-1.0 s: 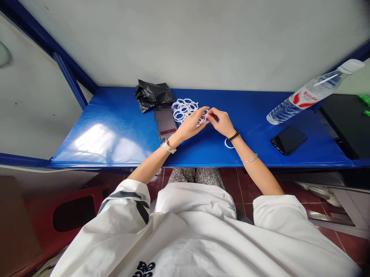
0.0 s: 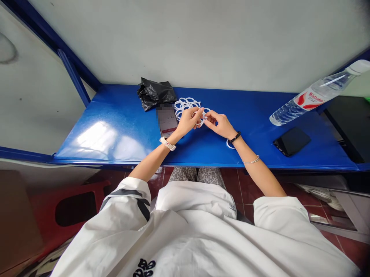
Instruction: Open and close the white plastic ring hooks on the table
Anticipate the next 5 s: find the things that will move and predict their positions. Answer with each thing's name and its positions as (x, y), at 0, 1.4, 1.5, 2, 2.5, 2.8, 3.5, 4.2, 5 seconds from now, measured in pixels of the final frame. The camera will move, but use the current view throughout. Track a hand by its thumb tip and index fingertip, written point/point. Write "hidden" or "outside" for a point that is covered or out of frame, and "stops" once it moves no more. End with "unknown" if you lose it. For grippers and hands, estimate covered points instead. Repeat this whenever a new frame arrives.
left hand: (208, 106)/(201, 119) (212, 114)/(200, 121) (210, 116)/(200, 122) (205, 123)/(198, 122) (205, 126)/(201, 122) (205, 127)/(201, 122) (208, 123)/(203, 120) (213, 121)/(203, 118) (211, 122)/(204, 119)
right hand: (202, 121)/(205, 121) (206, 118)/(208, 121) (205, 119)/(208, 122) (203, 121)/(207, 123) (204, 122)/(208, 124) (204, 122)/(208, 125) (206, 118)/(205, 119) (206, 117)/(205, 118) (209, 115)/(206, 119)

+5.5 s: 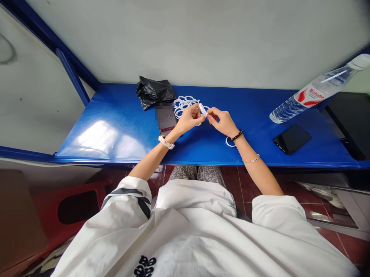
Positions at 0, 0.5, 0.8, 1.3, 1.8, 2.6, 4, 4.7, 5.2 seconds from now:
left hand: (211, 116)/(202, 115) (207, 120)/(202, 120) (206, 120)/(201, 120) (206, 122)/(201, 122) (207, 120)/(204, 122) (208, 121)/(201, 121) (204, 122)/(202, 120) (213, 119)/(206, 112) (212, 115)/(208, 111)
right hand: (204, 116)/(205, 117) (204, 119)/(207, 122) (205, 119)/(207, 121) (206, 121)/(209, 124) (207, 120)/(210, 123) (207, 121)/(210, 123) (205, 121)/(207, 123) (207, 118)/(211, 123) (205, 116)/(208, 120)

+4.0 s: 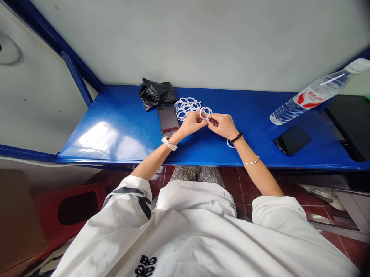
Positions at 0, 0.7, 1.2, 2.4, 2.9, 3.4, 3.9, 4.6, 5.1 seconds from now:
white plastic ring hook: (205, 113) (204, 114) (205, 113) (210, 121) (206, 118) (204, 118) stops
left hand: (205, 123)/(203, 121) (214, 120)/(207, 113) (214, 117)/(209, 112) (220, 124)/(208, 129) (217, 121)/(207, 120) (217, 123)/(208, 118) (218, 123)/(208, 117) (209, 111)/(204, 122) (205, 115)/(203, 122)
right hand: (206, 122)/(208, 125) (208, 119)/(212, 124) (207, 117)/(209, 121) (211, 118)/(217, 125) (209, 116)/(212, 120) (210, 119)/(211, 120) (210, 117)/(210, 118) (209, 119)/(207, 114) (206, 120)/(207, 117)

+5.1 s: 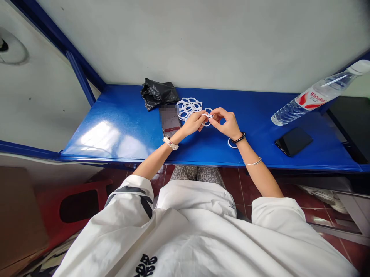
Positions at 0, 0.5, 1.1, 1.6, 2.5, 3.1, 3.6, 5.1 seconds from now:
left hand: (206, 115)/(205, 122) (209, 114)/(205, 121) (210, 115)/(204, 121) (215, 120)/(211, 121) (215, 123)/(208, 119) (215, 117)/(206, 121) (216, 116)/(204, 125) (212, 126)/(204, 126)

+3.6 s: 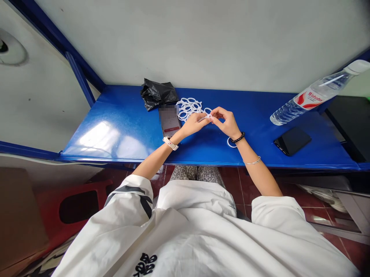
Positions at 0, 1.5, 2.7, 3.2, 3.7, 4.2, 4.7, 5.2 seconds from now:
white plastic ring hook: (205, 118) (205, 121) (204, 121) (204, 122) (203, 126) (204, 125) (204, 123) (201, 115)
left hand: (215, 116)/(203, 125) (211, 125)/(203, 126) (209, 125)/(200, 125) (210, 124)/(202, 127) (211, 122)/(209, 128) (207, 121)/(206, 126) (207, 120)/(205, 123) (207, 113)/(204, 107)

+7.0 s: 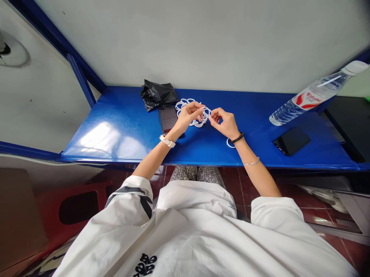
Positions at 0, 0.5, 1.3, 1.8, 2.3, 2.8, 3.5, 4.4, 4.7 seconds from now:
white plastic ring hook: (205, 113) (205, 114) (203, 116) (207, 120) (209, 123) (210, 125) (211, 119) (207, 122) (207, 123)
left hand: (208, 107)/(204, 110) (208, 107)/(203, 110) (206, 108)/(200, 113) (207, 120)/(204, 123) (207, 124)/(203, 127) (210, 126)/(203, 132) (210, 115)/(203, 121) (213, 127)/(209, 124) (214, 128)/(206, 127)
right hand: (207, 119)/(211, 118) (207, 119)/(209, 118) (206, 123)/(207, 124) (209, 119)/(215, 125) (210, 116)/(216, 124) (209, 118)/(216, 126) (212, 112)/(208, 114) (209, 116)/(208, 117) (209, 117)/(210, 118)

